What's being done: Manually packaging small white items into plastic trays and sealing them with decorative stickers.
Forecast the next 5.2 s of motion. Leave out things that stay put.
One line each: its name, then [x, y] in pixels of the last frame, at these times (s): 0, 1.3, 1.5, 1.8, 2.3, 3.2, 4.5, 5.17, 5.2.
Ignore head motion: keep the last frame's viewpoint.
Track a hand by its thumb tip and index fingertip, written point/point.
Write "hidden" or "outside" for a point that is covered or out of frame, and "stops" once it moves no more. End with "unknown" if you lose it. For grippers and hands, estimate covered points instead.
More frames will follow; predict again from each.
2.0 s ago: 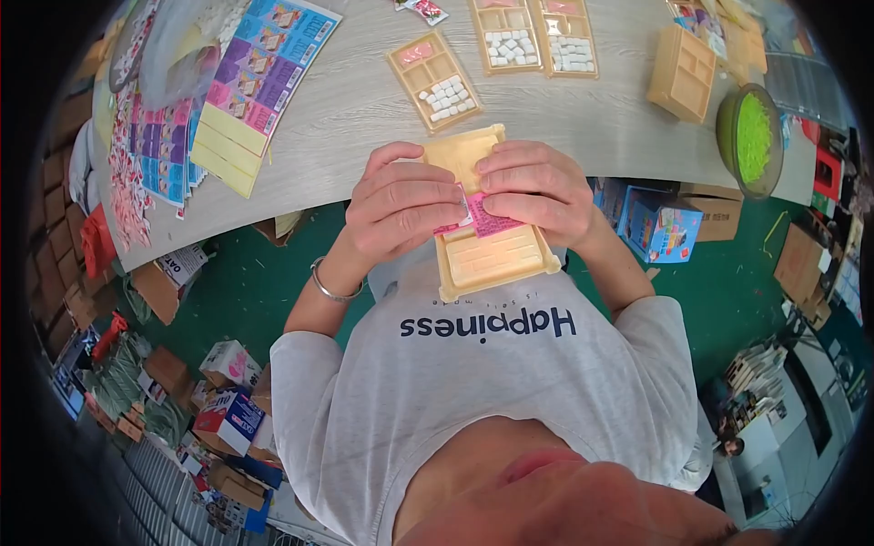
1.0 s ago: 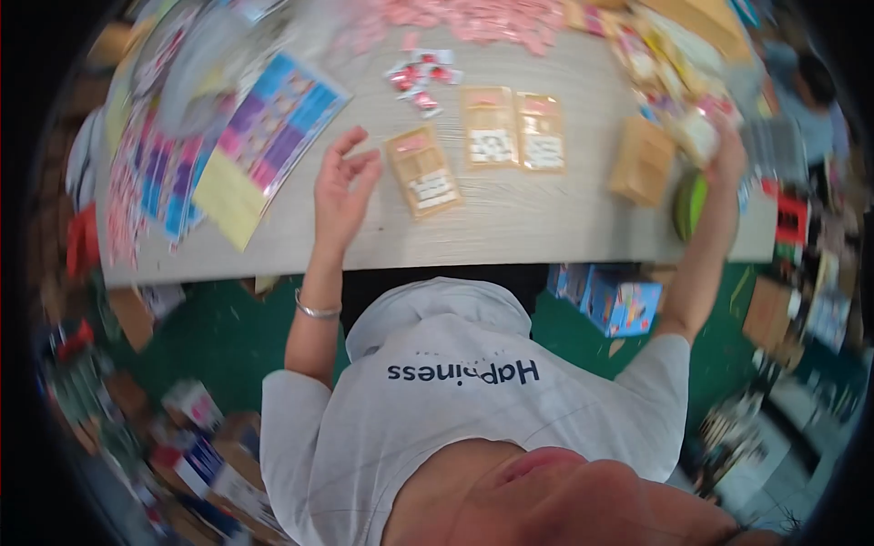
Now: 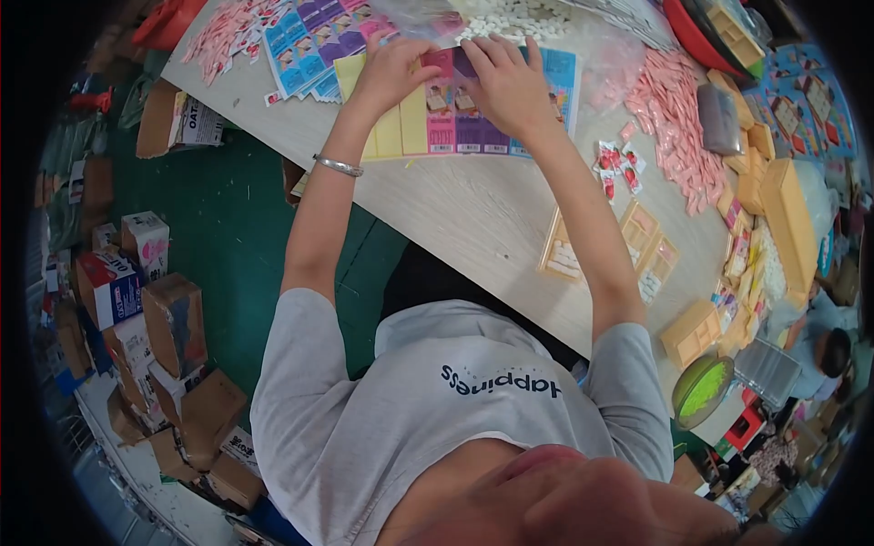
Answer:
pink sticker strip: [440, 106] [554, 273] [572, 259] [569, 234] [571, 240] [512, 283] [551, 261] [569, 233] [569, 233]
clear plastic lid: [560, 250] [560, 250] [560, 250] [560, 250] [572, 237] [502, 263] [544, 251] [568, 238] [568, 238]
strawberry sachet: [609, 189] [609, 189] [609, 189] [609, 189] [609, 189] [604, 185] [580, 214] stops
left hand: [439, 71]/[434, 52] [548, 253]/[572, 203] [555, 267]/[548, 258] [556, 226]/[536, 224] [557, 234]/[537, 226] [480, 273]/[482, 263] [525, 254]/[529, 245] [562, 229]/[548, 223] [561, 229]/[547, 222]
right hand: [477, 69]/[469, 46] [596, 291]/[612, 284] [610, 265]/[621, 261] [596, 237]/[607, 240] [600, 246]/[611, 250] [602, 187]/[616, 188] [616, 236]/[615, 216] [593, 241]/[600, 244] [592, 242]/[599, 244]

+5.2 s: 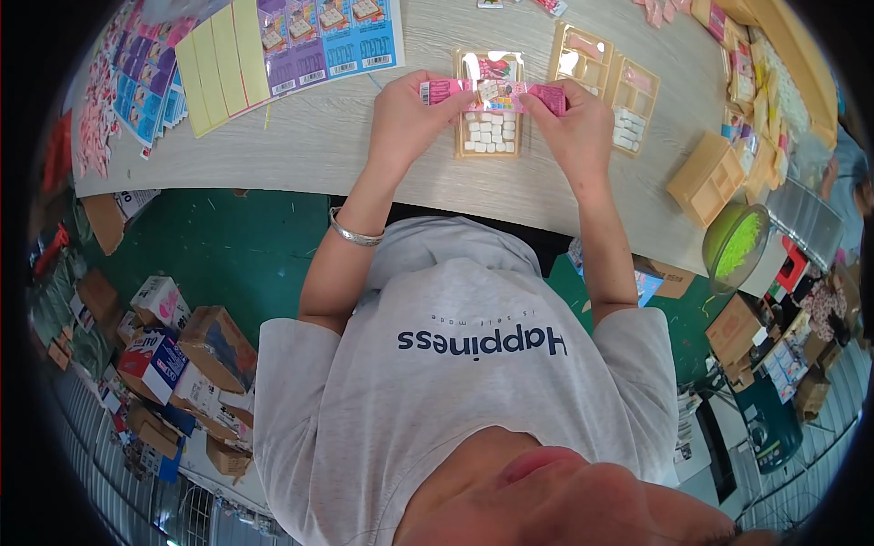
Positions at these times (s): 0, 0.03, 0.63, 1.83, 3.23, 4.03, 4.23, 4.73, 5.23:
beige tray of white candies: [489, 105] [489, 105] [467, 191] [455, 223] [467, 282] hidden hidden hidden hidden
beige tray of white candies: [580, 59] [580, 59] [580, 59] [580, 59] [580, 59] [577, 84] [553, 116] [485, 148] [485, 148]
beige tray of white candies: [632, 105] [632, 105] [632, 105] [632, 105] [632, 105] [632, 105] [603, 131] [630, 103] [630, 103]
sheet of colorful stickers: [287, 52] [287, 52] [287, 52] [287, 52] [287, 52] [287, 52] [287, 52] [287, 39] [302, 41]
pink sticker strip: [492, 96] [492, 95] [466, 184] [450, 214] [466, 282] hidden hidden hidden hidden
clear plastic lid: [489, 102] [489, 103] [467, 189] [451, 216] hidden hidden hidden hidden hidden
clear plastic lid: [580, 59] [580, 59] [580, 59] [580, 59] [580, 59] [579, 84] [554, 116] [486, 148] [486, 148]
strawberry sachet: [493, 67] [493, 67] [464, 157] [436, 171] hidden hidden hidden hidden hidden
left hand: [473, 96]/[458, 95] [473, 96]/[457, 94] [444, 198]/[426, 188] [418, 225]/[442, 183] [453, 277]/[458, 273] [585, 80]/[594, 33] [559, 117]/[569, 54] outside outside
right hand: [525, 95]/[539, 95] [523, 96]/[537, 95] [494, 179]/[511, 174] [484, 211]/[472, 193] [475, 288]/[477, 277] [645, 46]/[647, 24] [578, 78]/[584, 59] [389, 2]/outside outside

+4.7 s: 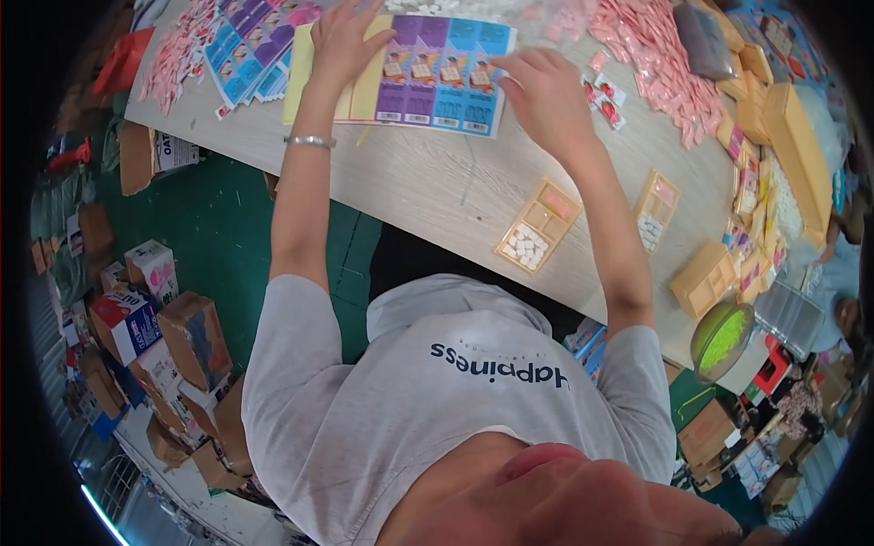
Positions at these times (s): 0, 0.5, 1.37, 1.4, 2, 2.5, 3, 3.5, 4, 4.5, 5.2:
sheet of colorful stickers: [399, 74] [409, 82] [408, 67] [408, 69] [417, 80] stops
purple sticker strip: [396, 68] [396, 68] [543, 258] [546, 283] [537, 224] [535, 220] [543, 232] [485, 220] [503, 262] [521, 237] [537, 214]
clear plastic lid: [538, 225] [538, 225] [538, 225] [538, 225] [538, 225] [536, 225] [541, 233] [484, 215] [497, 264] [521, 237] [535, 223]
strawberry sachet: hidden hidden hidden hidden hidden hidden hidden [611, 121] [555, 202] stops
left hand: [398, 27]/outside [396, 18]/[390, 17] [390, 5]/outside [398, 1]/outside [520, 214]/[512, 203] [528, 209]/[505, 197] [525, 231]/[516, 218] [451, 228]/[458, 209] [474, 268]/[479, 251] [490, 245]/[496, 231] [530, 218]/[516, 211]
right hand: [504, 82]/[497, 56] [413, 32]/[400, 17] [587, 238]/[604, 236] [598, 257]/[617, 254] [571, 241]/[587, 250] [569, 237]/[582, 244] [583, 255]/[605, 258] [611, 133]/[618, 128] [566, 218]/[564, 210] [568, 235]/[564, 209] [568, 230]/[567, 229]

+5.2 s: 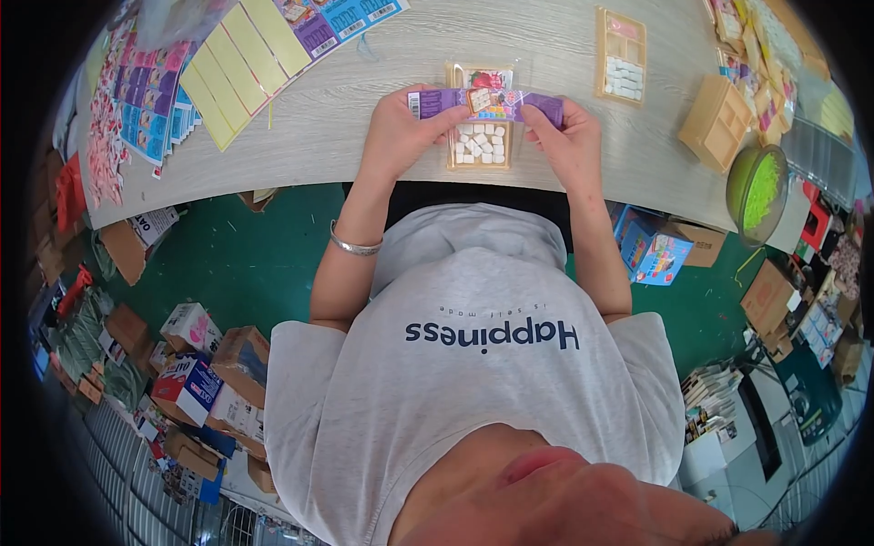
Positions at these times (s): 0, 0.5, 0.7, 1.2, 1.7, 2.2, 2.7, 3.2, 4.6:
beige tray of white candies: [481, 119] [481, 119] [483, 116] [490, 120] [519, 161] [471, 186] [495, 115] [577, 72] hidden
beige tray of white candies: [621, 56] [621, 56] [621, 56] [621, 56] [621, 56] [621, 56] [621, 56] [621, 56] [485, 74]
purple sticker strip: [485, 104] [488, 110] [489, 108] [493, 112] [507, 154] [459, 187] [488, 120] [561, 76] hidden
clear plastic lid: [482, 113] [483, 115] [483, 115] [490, 120] [515, 160] [461, 181] [484, 117] [566, 71] hidden
clear plastic lid: [621, 56] [621, 56] [621, 56] [621, 56] [621, 56] [621, 56] [621, 56] [621, 56] [485, 74]
strawberry sachet: [486, 79] [486, 79] [488, 79] [495, 81] [513, 111] [475, 139] [527, 82] [568, 41] hidden
left hand: [469, 109]/[455, 110] [466, 114]/[444, 106] [469, 114]/[445, 105] [479, 121]/[466, 105] [481, 153]/[492, 119] [465, 190]/[496, 121] [441, 137]/[446, 91] [478, 73]/outside [490, 105]/[473, 46]
right hand: [524, 106]/[524, 107] [511, 115]/[530, 119] [509, 112]/[528, 116] [525, 113]/[527, 110] [532, 142]/[528, 108] [484, 171]/[462, 150] [516, 153]/[518, 125] [577, 76]/[573, 63] [508, 115]/[522, 77]

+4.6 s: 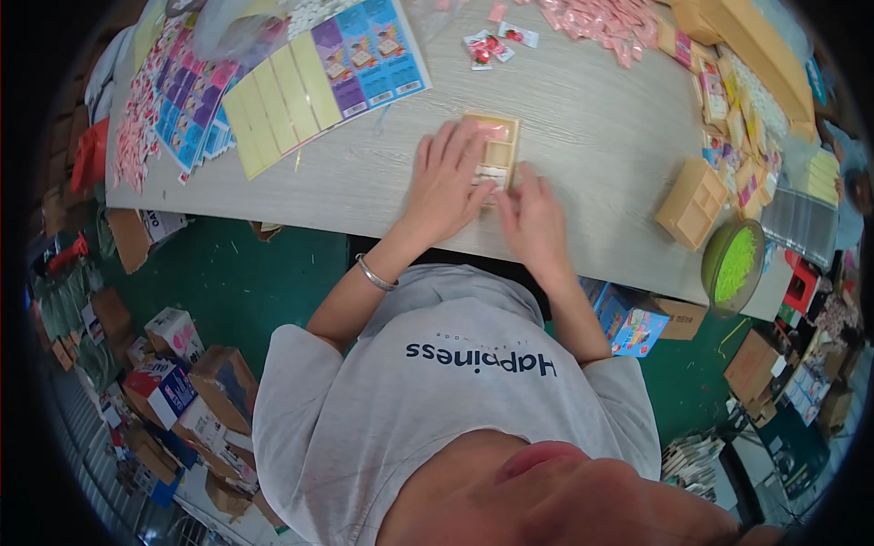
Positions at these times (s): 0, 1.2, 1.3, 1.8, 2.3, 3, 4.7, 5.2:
sheet of colorful stickers: [325, 82] [322, 92] [321, 93] [320, 95] [330, 92] [322, 103] stops
purple sticker strip: [337, 67] [337, 67] [337, 67] [337, 67] [346, 73] [488, 197] [436, 216] [443, 237]
clear plastic lid: [489, 157] [487, 163] [487, 163] [487, 163] [487, 163] [487, 163] [426, 218] [433, 252]
strawberry sachet: hidden hidden hidden hidden hidden hidden [519, 47] [494, 130]
left hand: [490, 185]/[482, 131] [313, 41]/[307, 42] [313, 41]/[307, 42] [317, 40]/[312, 41] [327, 34]/[321, 36] [458, 208]/[459, 188] [391, 230]/[396, 216] [408, 241]/[409, 231]
right hand: [504, 196]/[520, 163] [342, 40]/[322, 34] [344, 40]/[322, 35] [362, 39]/[333, 35] [355, 34]/[336, 30] [537, 192]/[557, 187] [523, 57]/[530, 57] [519, 128]/[512, 123]

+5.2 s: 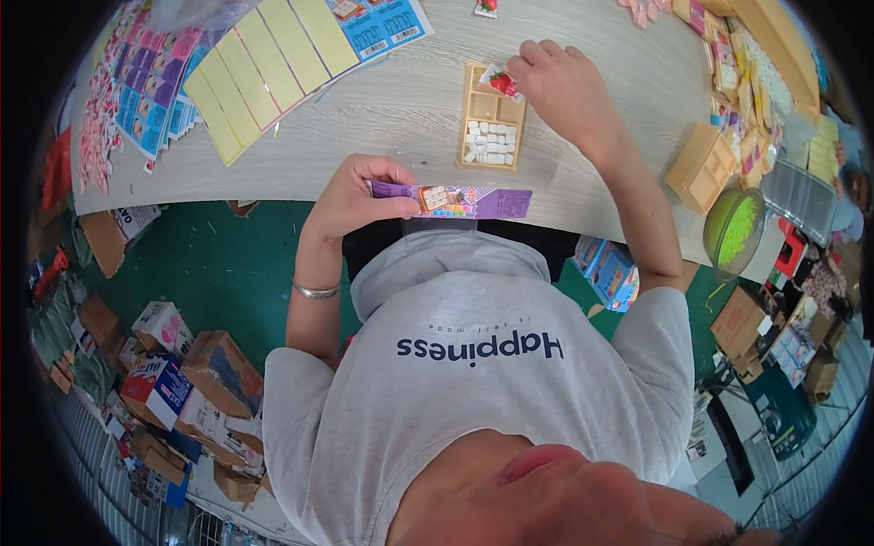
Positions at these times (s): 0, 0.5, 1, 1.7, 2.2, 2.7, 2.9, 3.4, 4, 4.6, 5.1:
beige tray of white candies: [493, 116] [493, 116] [493, 116] [491, 163] [498, 180] [515, 208] [517, 193] [519, 297] [516, 264] [766, 94] hidden
purple sticker strip: [451, 202] [466, 162] [500, 109] [494, 157] [496, 175] [500, 198] [501, 188] [497, 271] [494, 254] [766, 85] hidden
clear plastic lid: [440, 218] [455, 166] [491, 114] [489, 161] [494, 178] [509, 204] [511, 187] hidden hidden [761, 91] hidden
strawberry sachet: [501, 82] [498, 81] [498, 81] [497, 133] [503, 147] [511, 164] [517, 161] hidden hidden hidden hidden
left hand: [411, 209]/[411, 197] [427, 172]/[429, 161] [483, 106]/[468, 101] [480, 158]/[461, 146] [474, 181]/[477, 156] [482, 198]/[497, 164] [484, 197]/[488, 160] [473, 273]/[471, 153] [478, 271]/[495, 272] [536, 26]/outside [550, 36]/outside
right hand: [530, 80]/[521, 74] [545, 110]/[529, 77] [530, 111]/[534, 114] [516, 155]/[526, 158] [537, 171]/[531, 164] [537, 205]/[533, 181] [536, 217]/[530, 191] [521, 298]/[517, 271] [510, 276]/[511, 270] [770, 96]/[777, 95] [690, 153]/[722, 158]

